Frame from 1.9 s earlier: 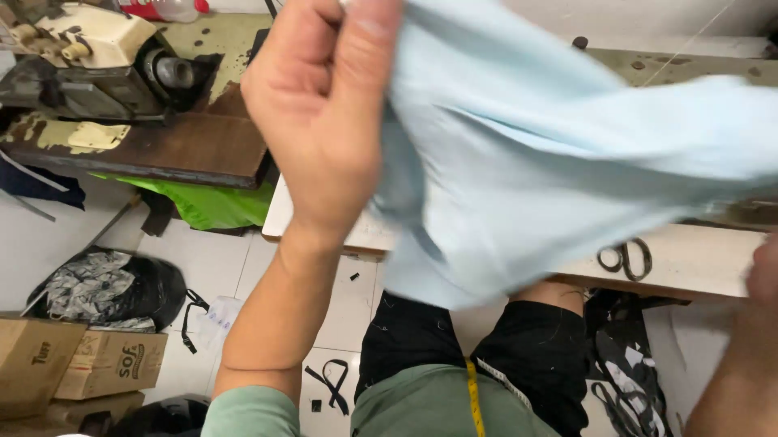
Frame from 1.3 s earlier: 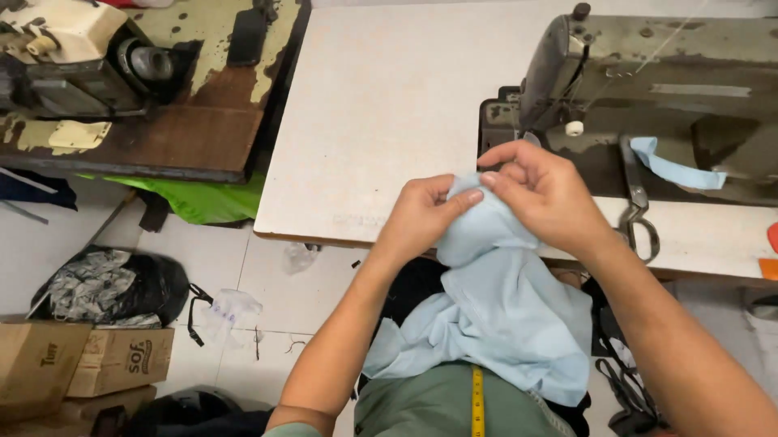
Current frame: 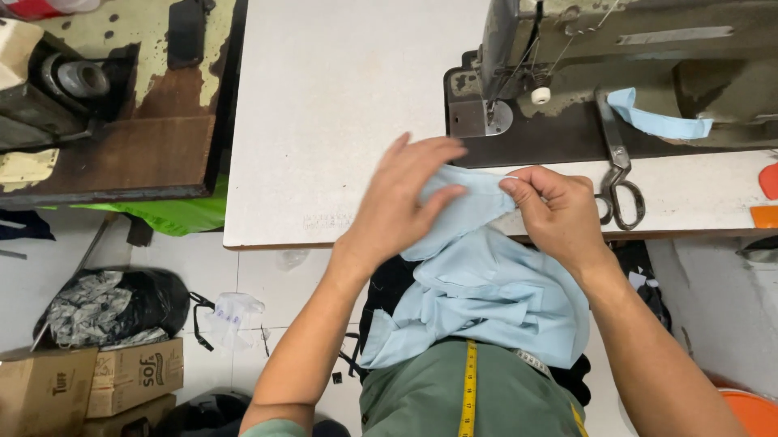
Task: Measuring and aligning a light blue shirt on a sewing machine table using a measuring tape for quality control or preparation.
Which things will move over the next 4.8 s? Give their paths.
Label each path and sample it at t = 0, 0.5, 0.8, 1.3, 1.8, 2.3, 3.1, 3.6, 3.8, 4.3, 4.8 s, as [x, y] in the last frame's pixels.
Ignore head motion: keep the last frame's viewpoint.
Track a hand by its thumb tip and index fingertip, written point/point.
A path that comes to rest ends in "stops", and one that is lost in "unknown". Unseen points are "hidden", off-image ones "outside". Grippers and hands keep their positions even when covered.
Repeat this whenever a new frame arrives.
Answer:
light blue shirt: [480, 279] [481, 288] [478, 289] [469, 248] [471, 221] [468, 223] [464, 229] [474, 249] [473, 255] [471, 264] [477, 264]
yellow measuring tape: [469, 388] [469, 388] [469, 388] [469, 388] [469, 388] [469, 388] [469, 388] [465, 431] [463, 432] [341, 355] [304, 325]
left hand: [465, 191]/[465, 147] [493, 189]/[490, 193] [471, 206]/[466, 205] [480, 157]/[475, 149] [491, 154]/[488, 157] [491, 158]/[490, 162] [395, 159]/[389, 129] [466, 337]/[455, 343] [480, 356]/[446, 358] [318, 228]/[319, 223] [249, 212]/[231, 193]
right hand: [505, 181]/[502, 192] [496, 199]/[499, 189] [515, 210]/[517, 206] [497, 169]/[498, 161] [500, 187]/[505, 163] [491, 191]/[496, 166] [492, 188]/[492, 159] [490, 194]/[493, 163] stops

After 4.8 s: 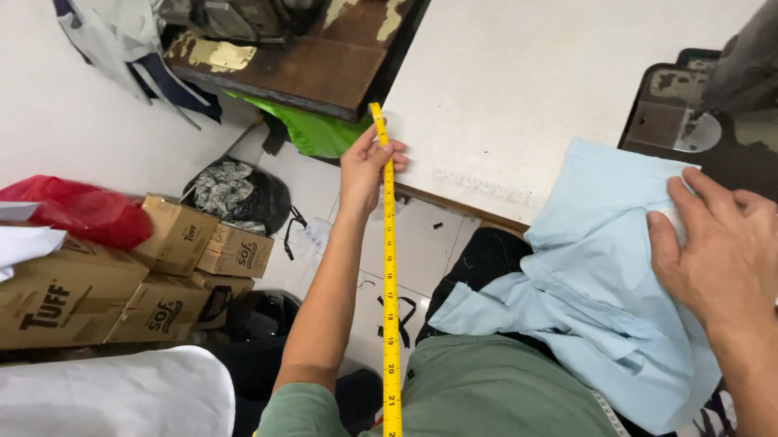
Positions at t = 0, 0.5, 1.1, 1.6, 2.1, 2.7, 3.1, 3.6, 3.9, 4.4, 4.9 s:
light blue shirt: [602, 279] [610, 274] [603, 264] [597, 255] [608, 254] [603, 242] [601, 235] [597, 236] [599, 234] [581, 243] [580, 245]
yellow measuring tape: [390, 267] [402, 259] [440, 380] [421, 382] [441, 283] [487, 283] [489, 281] [486, 289] [492, 285] [469, 247] [471, 251]
left hand: [391, 145]/[380, 123] [347, 110]/[351, 103] [416, 235]/[416, 256] [434, 268]/[434, 272] [441, 161]/[451, 171] [656, 163]/[636, 168] [654, 162]/[632, 166] [647, 156]/[623, 169] [623, 149]/[605, 161] [553, 131]/[529, 144] [550, 132]/[530, 144]

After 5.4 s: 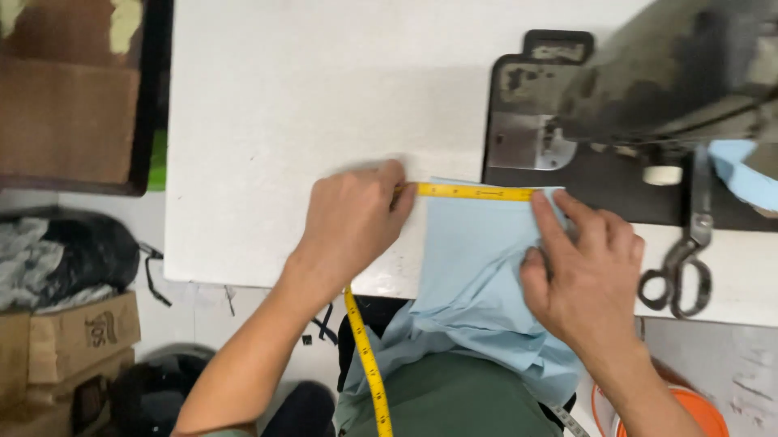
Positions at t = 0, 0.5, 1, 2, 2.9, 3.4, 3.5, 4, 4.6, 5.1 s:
light blue shirt: [474, 297] [476, 307] [476, 304] [473, 305] [572, 340] [581, 345] [577, 347] [522, 326] [507, 326] [523, 332]
yellow measuring tape: [353, 303] [367, 301] [363, 295] [376, 304] [376, 179] [380, 192] [394, 188] [386, 261] [389, 265] [386, 257]
red tailor's chalk: hidden hidden hidden hidden outside outside outside [582, 179] [569, 165] outside
left hand: [402, 185]/[383, 205] [434, 188]/[429, 166] [420, 185]/[402, 195] [404, 180]/[420, 171] [551, 237]/[564, 212] [565, 240]/[576, 208] [562, 239]/[576, 209] [537, 231]/[547, 198] [536, 229]/[546, 196] [527, 241]/[546, 213]
right hand: [535, 252]/[539, 198] [534, 253]/[540, 198] [539, 251]/[536, 198] [536, 251]/[534, 198] outside outside outside [581, 182]/[576, 199] [562, 167]/[572, 190] outside

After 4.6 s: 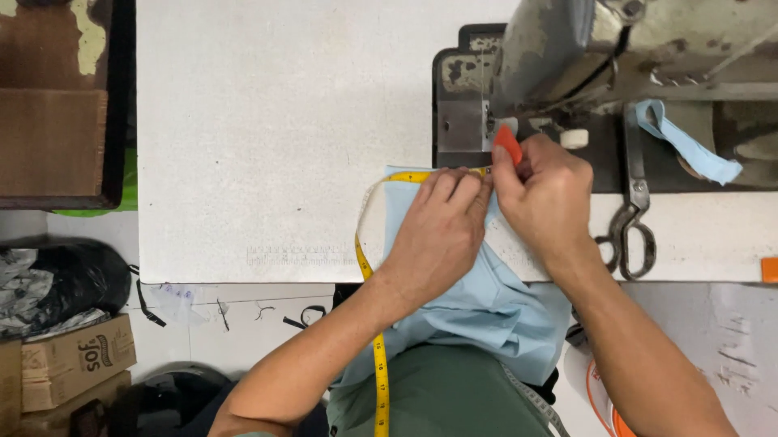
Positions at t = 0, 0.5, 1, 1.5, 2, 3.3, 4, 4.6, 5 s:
light blue shirt: [468, 303] [481, 306] [471, 304] [485, 299] [487, 316] [448, 248] [444, 242] stops
yellow measuring tape: [362, 261] [361, 255] [339, 210] stops
red tailor's chalk: [506, 144] [771, 210] outside outside outside hidden hidden hidden hidden
left hand: [485, 208]/[490, 177] [478, 220]/[490, 191] [483, 215]/[489, 184] [486, 213]/[491, 185] [486, 216]/[492, 187] [476, 143]/[484, 138] [475, 144]/[478, 143] [478, 138]/[475, 142] [479, 140]/[472, 146]
right hand: [505, 148]/[517, 169] [774, 201]/[763, 231] [492, 130]/[508, 118] [527, 115]/[541, 105] [506, 236]/[503, 200] [485, 224]/[490, 175] stops

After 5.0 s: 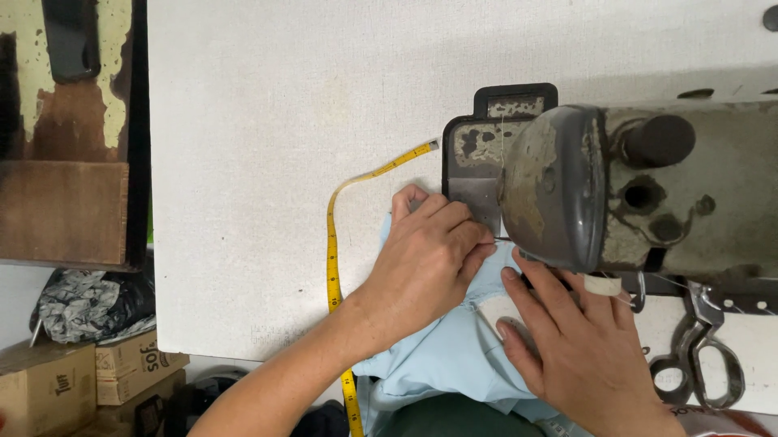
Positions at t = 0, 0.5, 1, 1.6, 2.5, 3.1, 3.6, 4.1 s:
light blue shirt: [450, 352] [463, 378] [469, 378] [476, 381] [481, 390] [489, 403] [488, 392] [487, 402]
left hand: [493, 239]/[486, 244] [489, 300]/[505, 261] [492, 287]/[507, 251] [493, 283]/[511, 257] [496, 290]/[515, 264] [496, 302]/[507, 275] [497, 272]/[494, 266] [495, 300]/[502, 284]
right hand: [502, 326]/[509, 273] [501, 315]/[510, 253] [506, 311]/[513, 242] [594, 90]/[608, 140] [632, 230]/[671, 246] [668, 313]/[663, 293] [532, 253]/[531, 249] [552, 276]/[532, 252]

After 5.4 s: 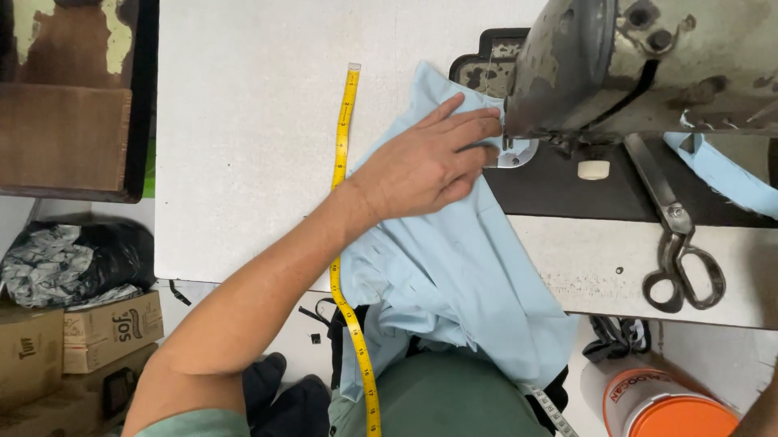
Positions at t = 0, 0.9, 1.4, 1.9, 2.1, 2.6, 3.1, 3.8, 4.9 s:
light blue shirt: [450, 261] [454, 249] [464, 251] [427, 286] [423, 290] [404, 302] [407, 307] [397, 407] [402, 397]
large metal scissors: [676, 221] [676, 221] [676, 221] [673, 229] [662, 225] [491, 320] [536, 275] [662, 321] [662, 321]
left hand: [474, 173]/[493, 164] [478, 113]/[497, 102] [500, 101]/[496, 85] [393, 131]/[393, 130] [384, 149]/[380, 151] [365, 149]/[370, 155] [372, 155]/[378, 159] [304, 416]/[335, 387] [427, 357]/[424, 285]

